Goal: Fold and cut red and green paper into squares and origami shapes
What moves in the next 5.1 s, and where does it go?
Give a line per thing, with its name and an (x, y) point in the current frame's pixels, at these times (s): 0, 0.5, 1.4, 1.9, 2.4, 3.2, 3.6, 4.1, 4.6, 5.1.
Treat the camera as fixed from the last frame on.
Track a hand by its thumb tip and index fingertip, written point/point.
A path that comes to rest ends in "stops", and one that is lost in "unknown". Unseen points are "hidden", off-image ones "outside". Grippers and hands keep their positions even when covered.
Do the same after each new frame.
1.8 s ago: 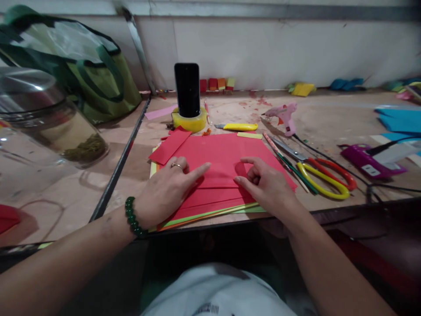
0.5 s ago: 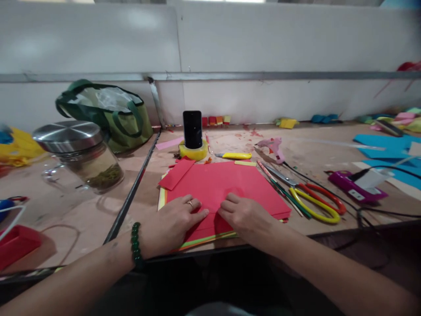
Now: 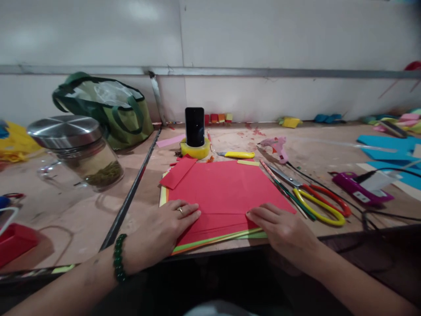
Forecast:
green utility knife: (289, 195) (289, 195) (289, 195) (289, 195) (289, 195) (300, 209) (294, 234) (294, 241) (296, 244) (295, 245)
creased red paper piece: (216, 193) (218, 194) (222, 196) (217, 198) (221, 202) (230, 209) (233, 209) (229, 209) hidden hidden
left hand: (182, 224)/(201, 214) (193, 228)/(200, 227) (191, 233)/(205, 218) (198, 231)/(202, 219) unknown
right hand: (265, 218)/(249, 220) (213, 225)/(208, 225) (267, 220)/(262, 228) (234, 230)/(233, 229) (305, 203)/(301, 201) (310, 218)/(301, 211) (299, 238)/(290, 231) (297, 245)/(291, 239) (301, 249)/(294, 243) (301, 249)/(293, 244)

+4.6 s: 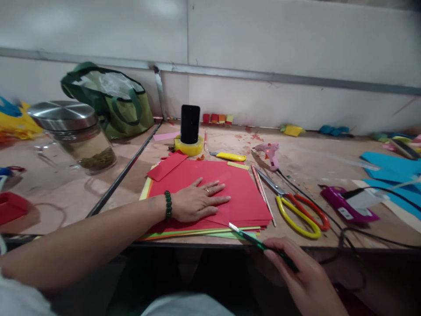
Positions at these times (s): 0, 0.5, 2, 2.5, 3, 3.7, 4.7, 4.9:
green utility knife: (261, 246) (260, 247) (261, 244) (248, 241) (238, 240) (226, 241) (208, 235) (209, 235)
right hand: (266, 251)/(261, 245) (266, 252)/(260, 246) (267, 252)/(261, 246) (258, 251)/(254, 246) (251, 250)/(246, 246) (240, 246)/(237, 242) (230, 246)/(226, 241) (230, 246)/(226, 240)

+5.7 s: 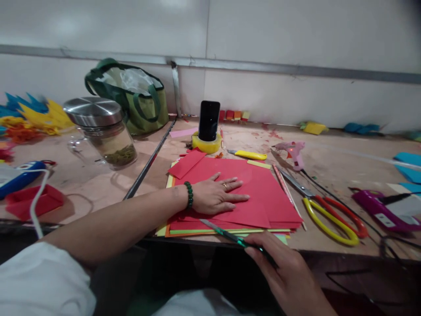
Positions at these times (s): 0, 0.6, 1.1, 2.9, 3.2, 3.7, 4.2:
green utility knife: (237, 240) (292, 199) (292, 199) (291, 198) (292, 198) (296, 207) (296, 207)
creased red paper piece: (234, 205) (237, 200) (219, 180) (219, 180) (223, 181) (211, 142) (190, 132)
small red paper square: (187, 164) (187, 164) hidden (173, 152) (169, 153) stops
left hand: (236, 208)/(249, 198) (238, 221)/(238, 183) unknown
right hand: (250, 250)/(242, 247) (303, 204)/(300, 201) (295, 207)/(292, 203) (296, 206)/(295, 203) (296, 206)/(294, 204) (308, 207)/(302, 201) (215, 158)/(214, 161)

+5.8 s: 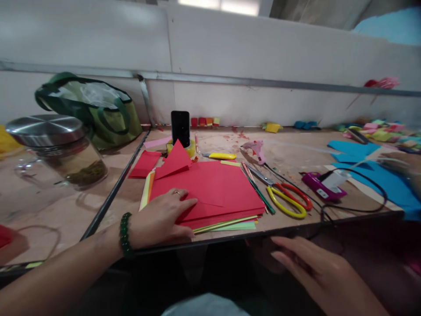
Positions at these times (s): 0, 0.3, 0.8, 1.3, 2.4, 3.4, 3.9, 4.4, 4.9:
green paper sheet: hidden hidden hidden hidden (215, 214) hidden hidden (238, 219) (204, 203)
stack of large red sheets: (205, 193) (205, 193) (205, 193) (200, 193) (201, 185) (207, 189) (188, 215) stops
left hand: (195, 234)/(198, 202) (193, 230)/(196, 209) (160, 232)/(174, 214) (158, 230)/(161, 226) (158, 207)/(162, 211) (159, 215)/(163, 218) (188, 252)/(194, 153) (149, 202)/(158, 198) (186, 229)/(196, 228)
right hand: (278, 252)/(271, 242) (241, 234)/(235, 235) (197, 222)/(199, 225) (183, 227)/(189, 226) (178, 228)/(172, 222) unknown

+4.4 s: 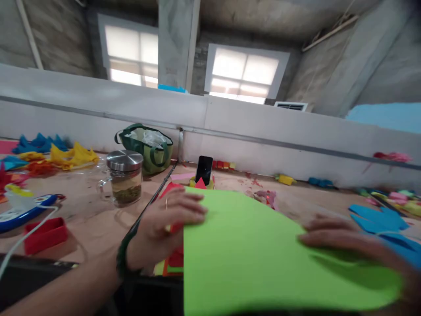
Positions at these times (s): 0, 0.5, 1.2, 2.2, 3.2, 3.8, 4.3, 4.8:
green paper sheet: (257, 255) (221, 242) (222, 230) (215, 237) (231, 223) (229, 226) (232, 231) (232, 231)
left hand: (197, 224)/(208, 221) (203, 265)/(212, 266) (214, 236)/(210, 243) (183, 239)/(177, 249) (213, 201)/(210, 196) (211, 204)/(208, 202) (209, 201)/(205, 202) (209, 199)/(203, 208)
right hand: (298, 247)/(291, 235) (276, 281)/(262, 273) (276, 273)/(262, 242) (234, 229)/(236, 220) (253, 214)/(254, 209) (258, 212)/(257, 217) (258, 216)/(259, 218) (259, 219)/(260, 220)

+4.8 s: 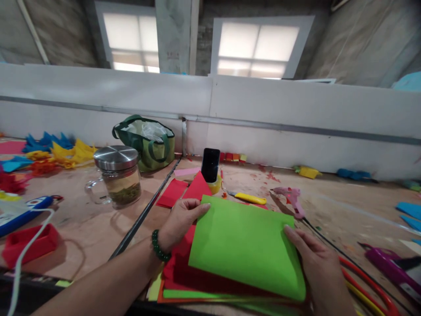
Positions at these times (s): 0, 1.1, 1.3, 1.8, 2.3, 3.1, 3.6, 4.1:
green paper sheet: (245, 247) (247, 249) (247, 249) (242, 247) (245, 248) (237, 243) (230, 245) (232, 244)
left hand: (214, 206)/(207, 215) (213, 207)/(203, 213) (213, 207)/(202, 213) (212, 207)/(202, 213) (212, 206)/(202, 213) (209, 206)/(198, 212) (199, 218)/(194, 219) (210, 227)/(214, 232)
right hand: (282, 230)/(282, 230) (283, 231)/(283, 234) (284, 231)/(284, 234) (284, 231)/(283, 237) (283, 231)/(281, 234) (271, 225)/(273, 233) (255, 229)/(265, 240) (254, 230)/(261, 239)

